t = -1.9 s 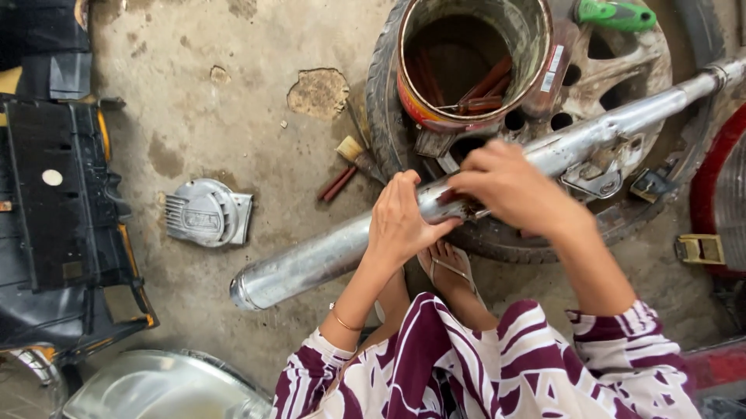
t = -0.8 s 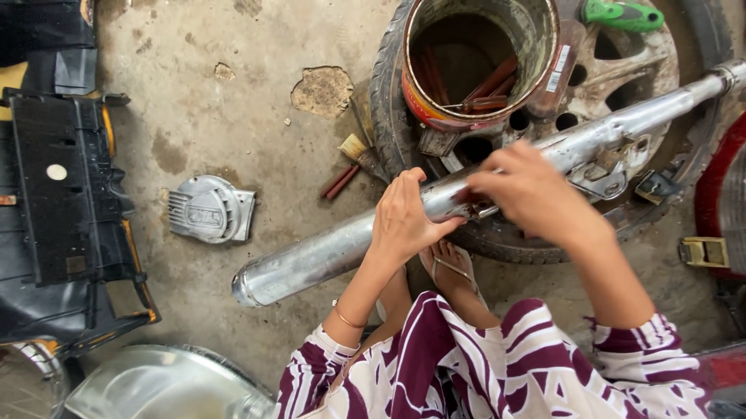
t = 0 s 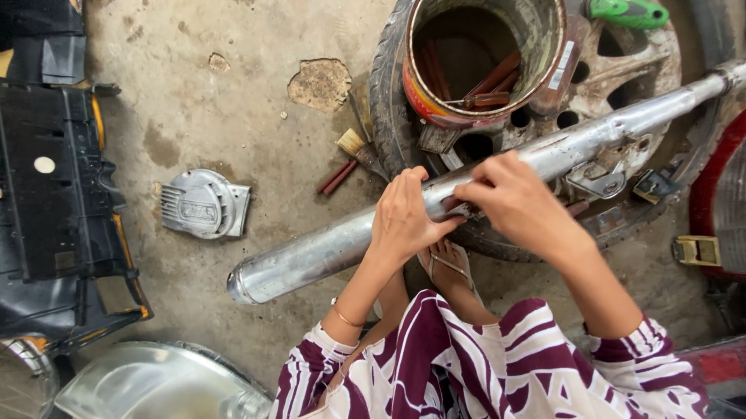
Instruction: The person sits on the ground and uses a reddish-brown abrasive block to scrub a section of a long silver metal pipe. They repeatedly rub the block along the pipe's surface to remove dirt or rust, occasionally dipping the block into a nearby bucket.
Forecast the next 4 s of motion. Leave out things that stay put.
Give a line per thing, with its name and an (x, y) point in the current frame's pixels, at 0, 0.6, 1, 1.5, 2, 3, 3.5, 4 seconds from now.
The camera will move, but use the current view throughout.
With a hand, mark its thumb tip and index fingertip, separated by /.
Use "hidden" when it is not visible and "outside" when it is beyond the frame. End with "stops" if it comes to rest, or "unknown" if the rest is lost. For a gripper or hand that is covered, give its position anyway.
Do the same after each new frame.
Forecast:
long silver exhaust pipe: (501, 175) (503, 174) (499, 174) (502, 174) (504, 173) (529, 170) stops
reddish-brown abrasive block: (452, 203) (465, 196) (478, 178) (475, 185) (432, 192) (457, 192) (478, 168) (458, 183)
left hand: (459, 219)/(425, 179) (458, 220)/(427, 178) (462, 213)/(425, 178) (456, 221)/(424, 178) (423, 180)/(434, 164) (461, 194)/(459, 182) (484, 165)/(483, 159) (461, 186)/(457, 178)
right hand: (482, 189)/(469, 194) (484, 186)/(474, 193) (499, 169)/(483, 167) (485, 179)/(479, 181) (440, 183)/(438, 165) (518, 134)/(521, 142) (518, 138)/(522, 146) (526, 139)/(523, 146)

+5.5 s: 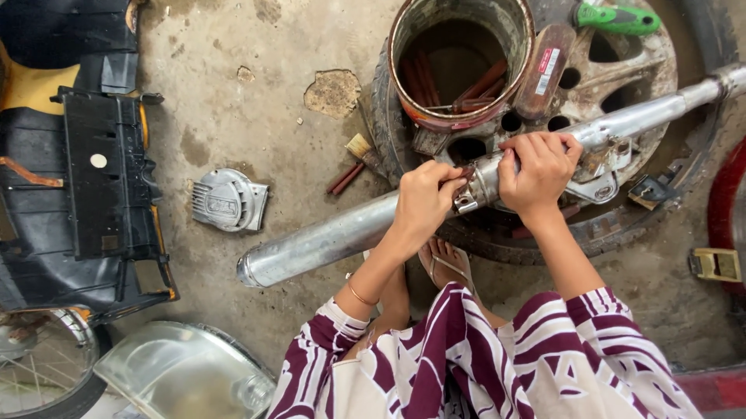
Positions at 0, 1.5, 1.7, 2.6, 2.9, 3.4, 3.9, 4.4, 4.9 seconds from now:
reddish-brown abrasive block: (463, 176) (446, 184) (447, 181) (433, 178) (437, 213) (444, 212) (448, 214) (432, 200) (438, 204)
left hand: (464, 181)/(460, 174) (455, 188)/(453, 184) (447, 180)/(446, 180) (434, 178)/(432, 178) (443, 191)/(437, 192) (447, 189)/(438, 190) (447, 189)/(440, 190) (433, 174)/(426, 176) (442, 183)/(438, 184)

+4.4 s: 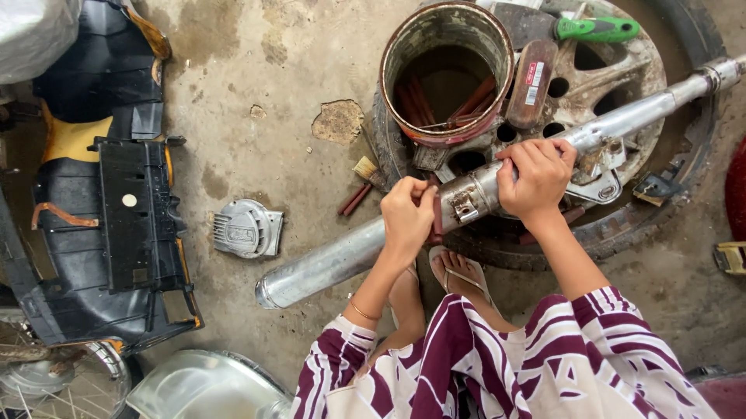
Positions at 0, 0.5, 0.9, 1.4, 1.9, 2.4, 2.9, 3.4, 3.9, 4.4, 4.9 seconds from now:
reddish-brown abrasive block: (436, 213) (442, 216) (446, 214) (457, 201) (477, 190) (461, 201) (449, 204) (472, 182) (463, 199) stops
left hand: (434, 188)/(428, 190) (444, 196)/(440, 197) (448, 194)/(444, 194) (460, 200)/(458, 195) (478, 194)/(473, 191) (465, 198)/(460, 204) (451, 204)/(444, 211) (471, 182)/(463, 187) (466, 203)/(456, 199) (467, 200)/(461, 195) (478, 192)/(479, 196)

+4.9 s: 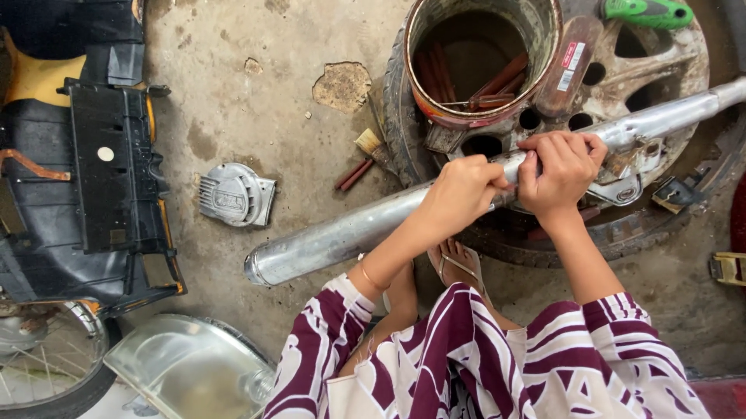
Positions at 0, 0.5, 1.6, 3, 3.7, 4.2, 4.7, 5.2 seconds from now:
long silver exhaust pipe: (525, 166) (525, 169) (523, 167) (510, 156) (527, 162) stops
reddish-brown abrasive block: (478, 189) (472, 191) (427, 171) (426, 174) (425, 179) (414, 170) (424, 143) (427, 178)
small worn black brush: (677, 194) (677, 194) (677, 194) (677, 194) (684, 197) (648, 217) (652, 207) (652, 207)
left hand: (497, 184)/(499, 189) (472, 187)/(463, 196) (416, 161)/(405, 137) (407, 173)/(399, 165) (405, 169)/(396, 154) (394, 163)/(385, 148) (405, 134)/(395, 121) (411, 168)/(400, 153)
right hand: (528, 147)/(524, 149) (528, 148)/(523, 149) (529, 141)/(525, 144) (542, 144)/(532, 133) (649, 217)/(682, 174) (630, 217)/(663, 199) (555, 213)/(552, 210) (533, 52)/(567, 20)

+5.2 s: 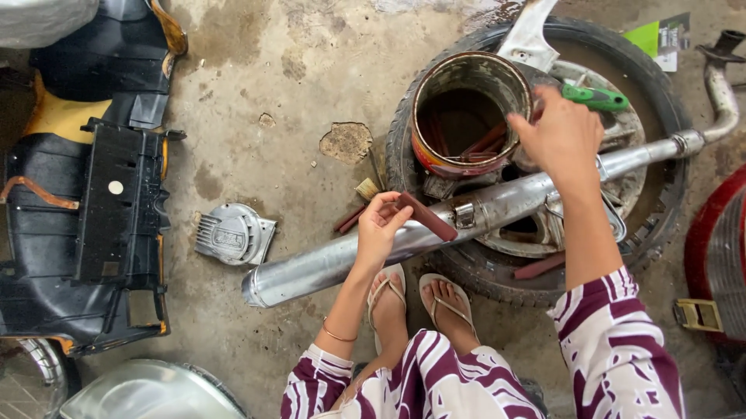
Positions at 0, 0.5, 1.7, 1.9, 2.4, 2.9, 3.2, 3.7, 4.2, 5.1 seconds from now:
reddish-brown abrasive block: (427, 216) (432, 222) (436, 239) (437, 246) (430, 239) (427, 234) (425, 228) (424, 225) (423, 228) (440, 247)
red and yellow metal can: (470, 114) (477, 140) (474, 119) (474, 119) (489, 107) (559, 43) (488, 103) (468, 132) stops
wooden scrub brush with barcode label: (543, 128) (543, 128) (543, 128) (543, 128) (543, 128) (543, 128) (543, 128) (543, 128) (562, 113) (576, 100)
left hand: (412, 208)/(403, 194) (418, 212)/(408, 198) (419, 225)/(412, 212) (418, 233)/(411, 220) (411, 227)/(402, 214) (407, 227)/(399, 216) (404, 223)/(397, 212) (403, 220)/(396, 209) (402, 222)/(396, 211) (421, 239)/(413, 229)
right hand: (512, 119)/(535, 98) (533, 153)/(538, 127) (568, 177)/(574, 181) (559, 142)/(572, 139) (536, 132)/(532, 101) (623, 47)/(609, 44) (534, 138)/(523, 97) (549, 103)/(532, 101) (549, 119)/(571, 122) (577, 115)/(597, 92)

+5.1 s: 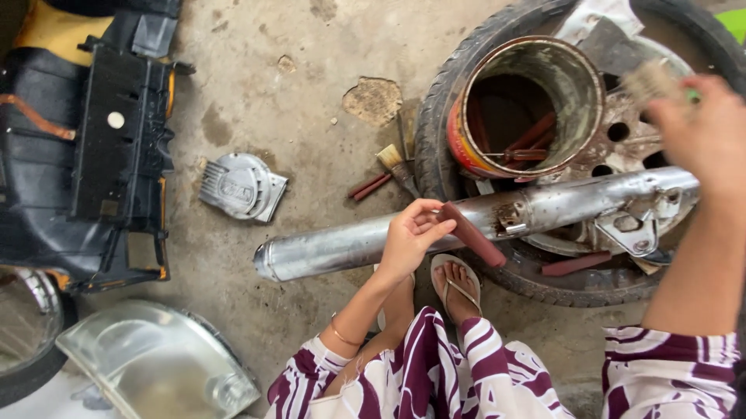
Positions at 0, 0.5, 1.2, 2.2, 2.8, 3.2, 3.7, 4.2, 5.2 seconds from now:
reddish-brown abrasive block: (472, 235) (468, 239) (461, 260) (459, 262) (452, 259) (454, 257) (456, 252) (457, 239) (507, 197)
wooden scrub brush with barcode label: (657, 88) (512, 104) (581, 210) (568, 211) (533, 123) (551, 220) (549, 220) (673, 105) (632, 129)
left hand: (452, 224)/(445, 212) (458, 229)/(452, 225) (460, 252)/(454, 245) (460, 255)/(454, 248) (443, 244)/(446, 240) (443, 242)/(449, 237) (443, 236)/(447, 233) (444, 223)/(435, 227) (461, 255)/(459, 217)
right hand: (654, 106)/(684, 82) (518, 113)/(532, 103) (588, 243)/(570, 196) (582, 229)/(563, 194) (534, 130)/(529, 103) (560, 252)/(549, 211) (551, 241)/(538, 204) (671, 126)/(692, 100) (501, 214)/(508, 192)

